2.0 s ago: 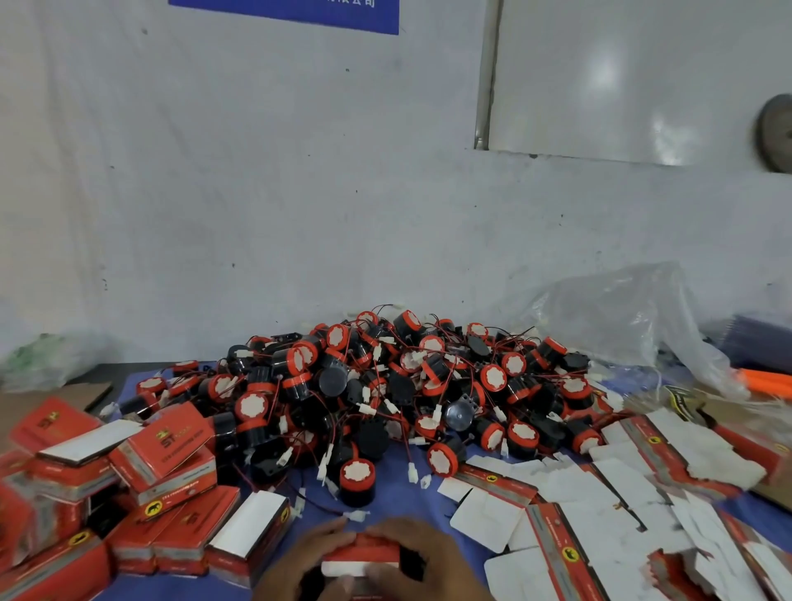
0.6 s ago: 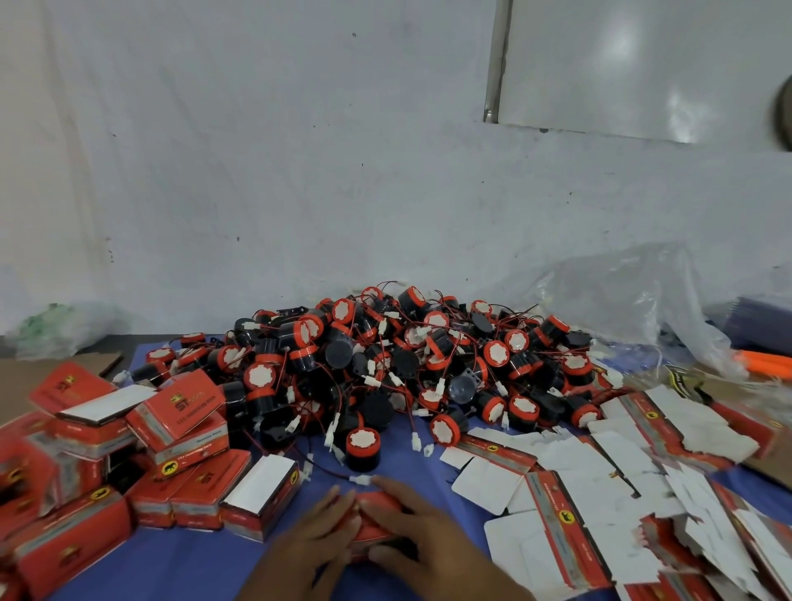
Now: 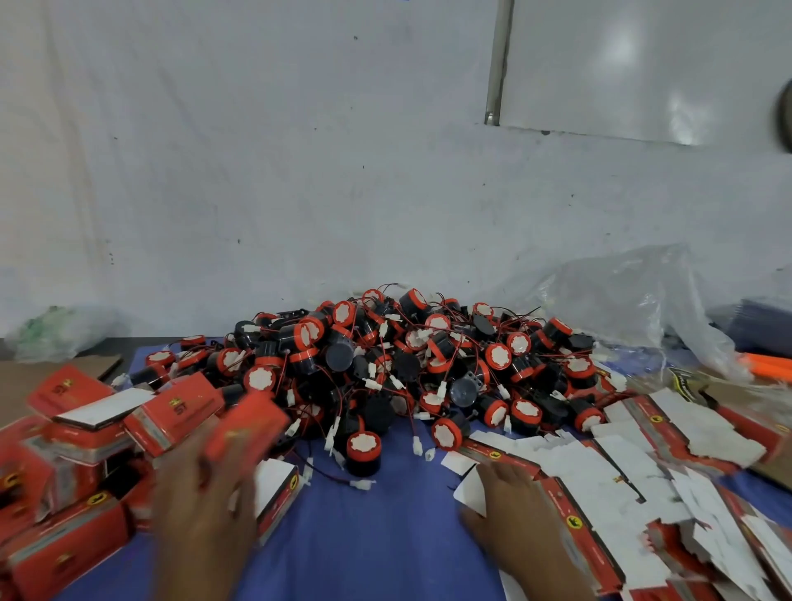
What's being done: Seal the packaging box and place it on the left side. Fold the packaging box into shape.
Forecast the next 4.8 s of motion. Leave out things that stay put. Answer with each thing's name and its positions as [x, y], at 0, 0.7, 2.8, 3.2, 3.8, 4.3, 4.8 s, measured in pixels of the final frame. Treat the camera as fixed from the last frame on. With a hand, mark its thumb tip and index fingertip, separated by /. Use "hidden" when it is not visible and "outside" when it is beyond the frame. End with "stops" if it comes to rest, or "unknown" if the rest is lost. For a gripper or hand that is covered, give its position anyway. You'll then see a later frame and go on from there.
red packaging box: [245, 431] [237, 457] stops
red packaging box with white flaps: [493, 463] [485, 436] [359, 513] [351, 514] [339, 516] [351, 532] [365, 557]
left hand: [252, 459]/[251, 421] [299, 499]/[297, 469] [347, 521]/[338, 459] unknown
right hand: [456, 499]/[473, 459] [513, 457]/[511, 446] unknown

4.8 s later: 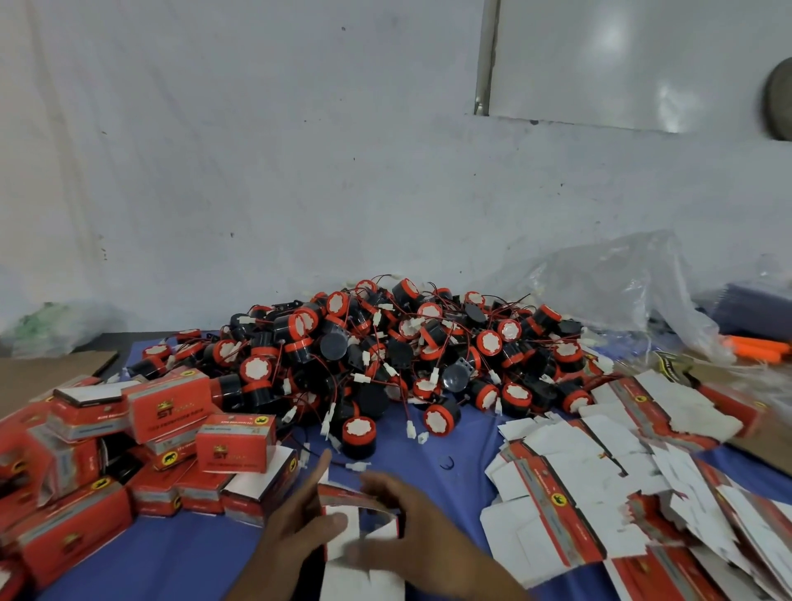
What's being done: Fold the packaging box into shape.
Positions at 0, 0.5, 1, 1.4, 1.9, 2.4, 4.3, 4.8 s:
red packaging box with white flaps: [359, 527] [364, 506] [360, 493] [366, 513] [359, 522] [368, 512] hidden hidden
left hand: [349, 529]/[336, 454] [331, 505]/[340, 458] [355, 520]/[339, 455] [348, 494]/[354, 477] [333, 485]/[348, 487] [351, 483]/[359, 448] unknown
right hand: [343, 543]/[352, 469] [350, 508]/[383, 442] [371, 481]/[373, 447] [381, 462]/[362, 459] [368, 473]/[347, 480] [371, 470]/[376, 429] unknown

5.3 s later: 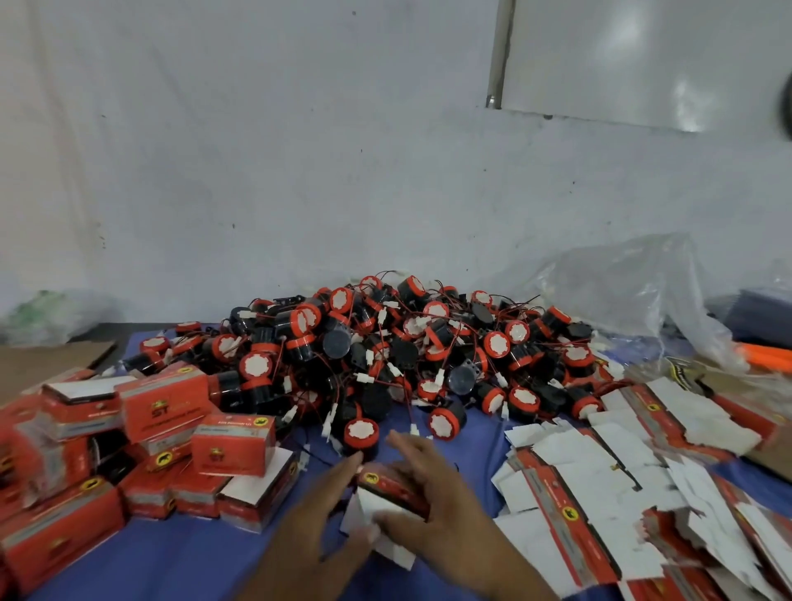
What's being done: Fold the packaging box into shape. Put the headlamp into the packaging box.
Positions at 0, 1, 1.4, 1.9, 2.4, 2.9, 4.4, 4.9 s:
red packaging box with white flaps: [387, 502] [366, 524] [371, 538] [384, 521] [389, 522] [379, 503] [354, 515] [362, 520]
red and black wired headlamp: [447, 420] [447, 420] [447, 420] [447, 420] [447, 420] [439, 423] [378, 490] [375, 496]
left hand: [381, 528]/[363, 444] [382, 579]/[364, 507] outside/[361, 580] [395, 558]/[420, 505] [377, 527]/[348, 524] [367, 531]/[352, 481] [363, 550]/[367, 501] [345, 483]/[352, 518]
right hand: [372, 513]/[380, 436] [371, 541]/[377, 489] [374, 599]/[372, 537] [387, 533]/[411, 512] [402, 536]/[444, 544] [434, 424]/[433, 404] [381, 503]/[362, 463] [372, 509]/[363, 493]

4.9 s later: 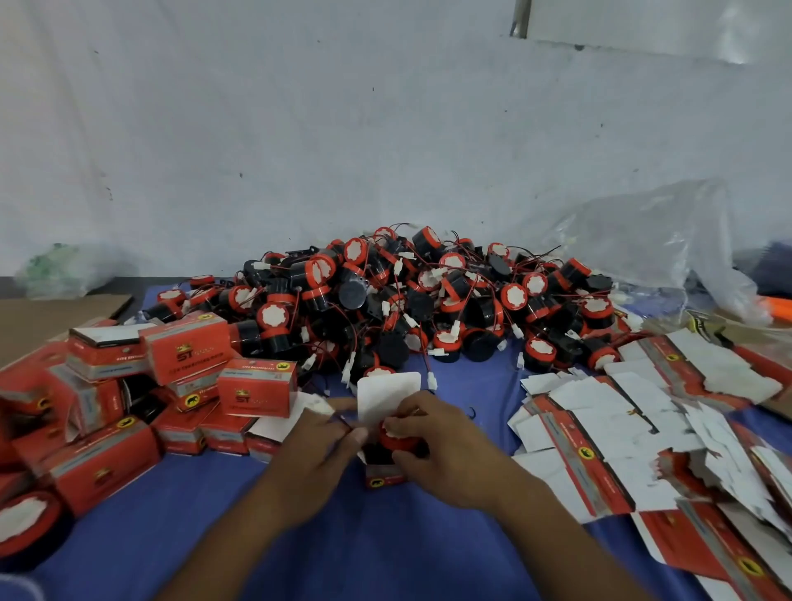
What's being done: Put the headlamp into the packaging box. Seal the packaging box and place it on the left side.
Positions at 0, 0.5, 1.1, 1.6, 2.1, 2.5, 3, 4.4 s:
red packaging box with white flaps: [386, 456] [397, 455] [387, 455] [381, 453] [398, 450] [407, 448] [401, 454] [400, 454]
red and black wired headlamp: [397, 435] [398, 444] [392, 450] [400, 445] [408, 441] [415, 437] [408, 437] hidden
left hand: [369, 423]/[377, 453] [371, 446]/[378, 432] [361, 443]/[380, 424] [368, 446]/[382, 433] [381, 450]/[387, 437] [384, 446]/[390, 443] [383, 444]/[386, 406] [378, 454]/[384, 428]
right hand: [394, 447]/[385, 433] [389, 420]/[388, 405] [392, 418]/[381, 384] [373, 438]/[368, 434] [408, 439]/[400, 453] [444, 403]/[438, 402] [414, 424]/[413, 409] [410, 446]/[397, 421]

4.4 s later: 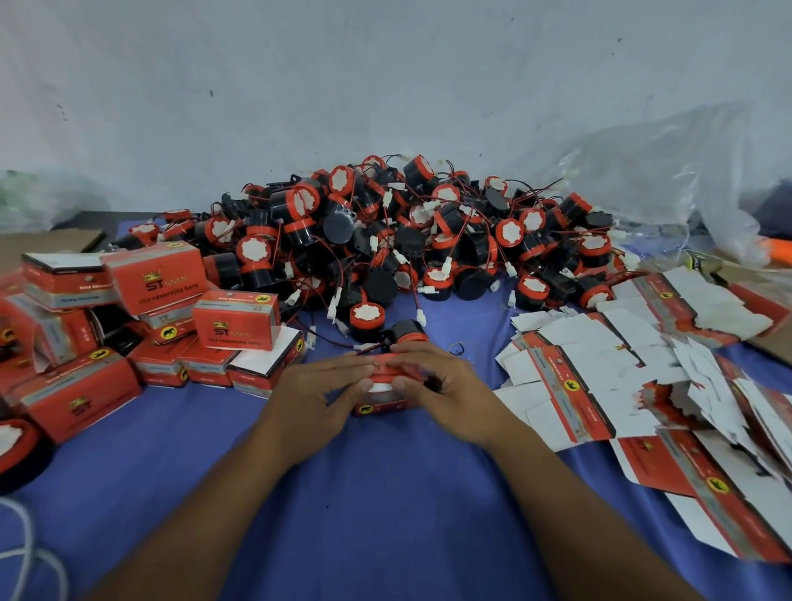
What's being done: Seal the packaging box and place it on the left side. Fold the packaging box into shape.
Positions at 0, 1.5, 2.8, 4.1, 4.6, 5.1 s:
red packaging box: [236, 320] [175, 273] [222, 291] stops
red packaging box with white flaps: [385, 384] [265, 258] [280, 291] stops
red packaging box with white flaps: [569, 389] [560, 388] [443, 325] [413, 351] [380, 350] [391, 363]
red packaging box: [155, 276] [97, 266] [94, 276] stops
red box with white panel: [67, 279] [21, 273] [28, 269] stops
left hand: [364, 386]/[370, 361] [253, 298]/[262, 262] [425, 367]/[416, 330] [402, 352]/[405, 314] [355, 317]/[370, 370] [387, 385]/[393, 327]
right hand: [396, 378]/[383, 355] [509, 361]/[545, 339] [495, 285]/[491, 299] [452, 317]/[421, 322] [400, 390]/[411, 297] [387, 375]/[401, 329]

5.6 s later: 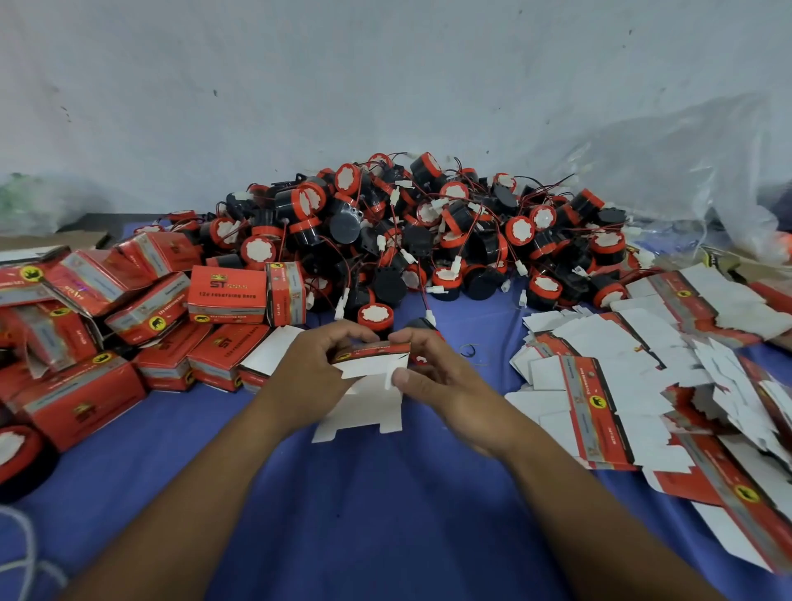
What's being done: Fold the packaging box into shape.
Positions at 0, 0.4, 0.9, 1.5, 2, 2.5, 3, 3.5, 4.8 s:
red packaging box with white flaps: [369, 378] [381, 374] [415, 355] [401, 351] [403, 354] [411, 345] [406, 352] [406, 348] [395, 378]
left hand: [380, 368]/[381, 342] [387, 349]/[405, 335] [405, 361]/[409, 294] [393, 326]/[397, 289] [379, 323]/[406, 314] [434, 354]/[398, 302] [430, 388]/[407, 301] [428, 382]/[399, 297] [387, 384]/[358, 379]
right hand: [391, 370]/[385, 340] [398, 374]/[403, 343] [419, 345]/[414, 327] [426, 330]/[414, 310] [441, 324]/[417, 309] [430, 338]/[430, 318] [406, 342]/[408, 320] [419, 335]/[415, 289] [396, 407]/[413, 362]

